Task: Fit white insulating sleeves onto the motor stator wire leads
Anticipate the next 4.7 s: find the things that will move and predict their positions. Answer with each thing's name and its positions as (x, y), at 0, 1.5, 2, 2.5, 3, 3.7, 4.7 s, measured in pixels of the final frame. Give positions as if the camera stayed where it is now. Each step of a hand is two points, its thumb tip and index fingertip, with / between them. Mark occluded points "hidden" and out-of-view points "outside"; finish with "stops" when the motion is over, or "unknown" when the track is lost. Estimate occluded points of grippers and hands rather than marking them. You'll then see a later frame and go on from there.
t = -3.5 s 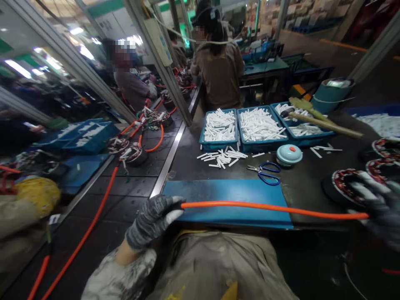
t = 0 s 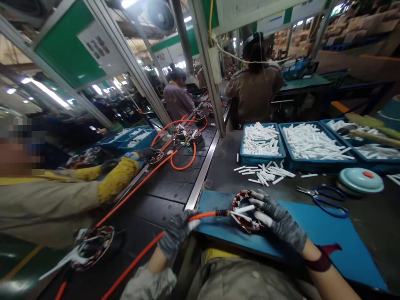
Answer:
white insulating sleeve: hidden hidden hidden hidden (265, 181) (279, 208) (260, 207)
left hand: (197, 221)/(199, 214) (245, 212)/(247, 210) (243, 209)/(245, 213) (251, 241)/(250, 203) (262, 237)/(250, 190) (246, 226)/(245, 216) (245, 224)/(249, 211)
right hand: (257, 213)/(248, 201) (247, 213)/(245, 210) (246, 208)/(247, 211) (268, 218)/(268, 212) (267, 191)/(264, 187) (287, 208)/(283, 205) (264, 207)/(264, 208)

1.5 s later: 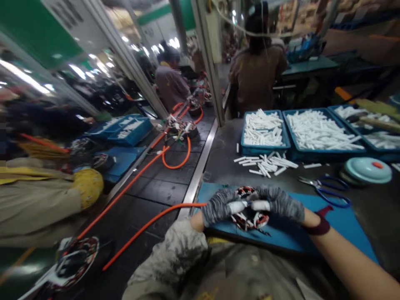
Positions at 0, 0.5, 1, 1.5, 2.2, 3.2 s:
copper-wound stator with orange cable: (249, 209) (251, 203) (253, 204) (244, 198) stops
white insulating sleeve: hidden hidden hidden (266, 171) (282, 199) (261, 198)
left hand: (246, 203)/(248, 200) (244, 201)/(245, 203) (252, 232)/(251, 194) (262, 226)/(250, 180) (248, 218)/(247, 208) (246, 215)/(250, 202)
right hand: (249, 204)/(246, 201) (248, 199)/(248, 202) (271, 210)/(270, 202) (268, 181)/(265, 177) (290, 199)/(286, 196) (266, 198)/(266, 198)

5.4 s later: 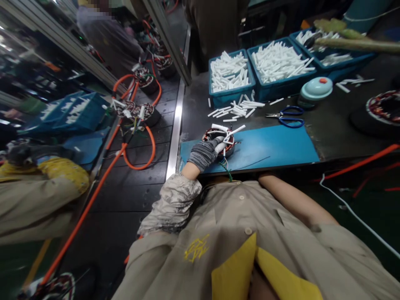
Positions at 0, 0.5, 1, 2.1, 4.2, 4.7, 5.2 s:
copper-wound stator with orange cable: (219, 142) (215, 130) (217, 66) (199, 71) (67, 177) stops
copper-wound stator with orange cable: (146, 114) (146, 114) (146, 114) (146, 114) (146, 114) (144, 139) (187, 145)
white insulating sleeve: hidden hidden (248, 137) (241, 146) hidden hidden hidden
left hand: (222, 146)/(223, 138) (222, 148)/(221, 139) (220, 153)/(227, 143) (225, 156)/(229, 147) unknown

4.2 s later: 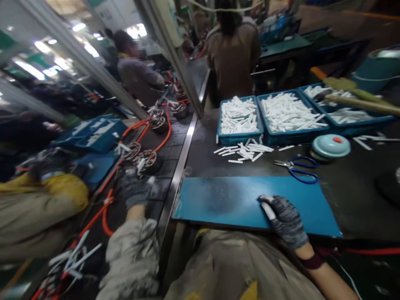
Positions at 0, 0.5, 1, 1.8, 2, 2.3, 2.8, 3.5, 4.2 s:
copper-wound stator with orange cable: (148, 163) (146, 173) (183, 188) (214, 196) (213, 200) (224, 195) stops
right hand: (264, 203)/(260, 198) (264, 204)/(261, 197) (263, 202)/(260, 195) (224, 215)/(214, 203) (234, 200)/(224, 189) (248, 195)/(244, 180) (233, 191)/(229, 186) (234, 192)/(230, 188) (238, 202)/(242, 199)

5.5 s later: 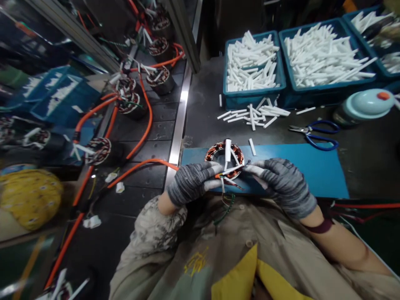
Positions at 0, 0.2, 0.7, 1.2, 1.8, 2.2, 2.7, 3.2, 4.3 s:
white insulating sleeve: (249, 168) (249, 164) (280, 157) (263, 160) (273, 150) (272, 156) (270, 162) (259, 169) (260, 163)
left hand: (218, 182)/(221, 168) (218, 179)/(224, 169) (232, 183)/(229, 173) (232, 182)/(229, 172) (232, 183)/(230, 172) (232, 182)/(228, 172) (231, 181)/(226, 171) (231, 183)/(227, 172) (230, 182)/(231, 171)
right hand: (253, 173)/(242, 167) (247, 169)/(239, 164) (277, 156)/(279, 153) (264, 158)/(266, 157) (267, 157)/(263, 149) (252, 181)/(251, 179) (271, 163)/(264, 160) (257, 171)/(255, 169) (261, 159)/(259, 162)

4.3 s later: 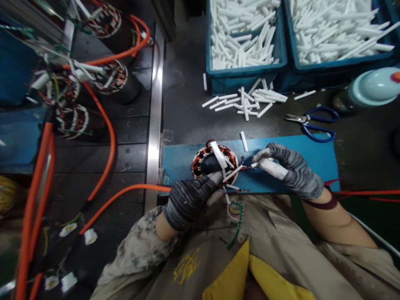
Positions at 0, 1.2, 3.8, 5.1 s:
copper-wound stator with orange cable: (215, 165) (214, 166) (87, 226) (59, 242)
copper-wound stator with orange cable: (62, 89) (62, 89) (62, 89) (225, 167)
white insulating sleeve: (255, 165) (230, 168) hidden hidden
left hand: (221, 188)/(222, 174) (221, 184)/(222, 172) (107, 221)/(99, 211) (235, 175)/(230, 151)
right hand: (257, 161)/(253, 163) (229, 170)/(227, 168) (262, 168)/(255, 163) (262, 169)/(254, 162)

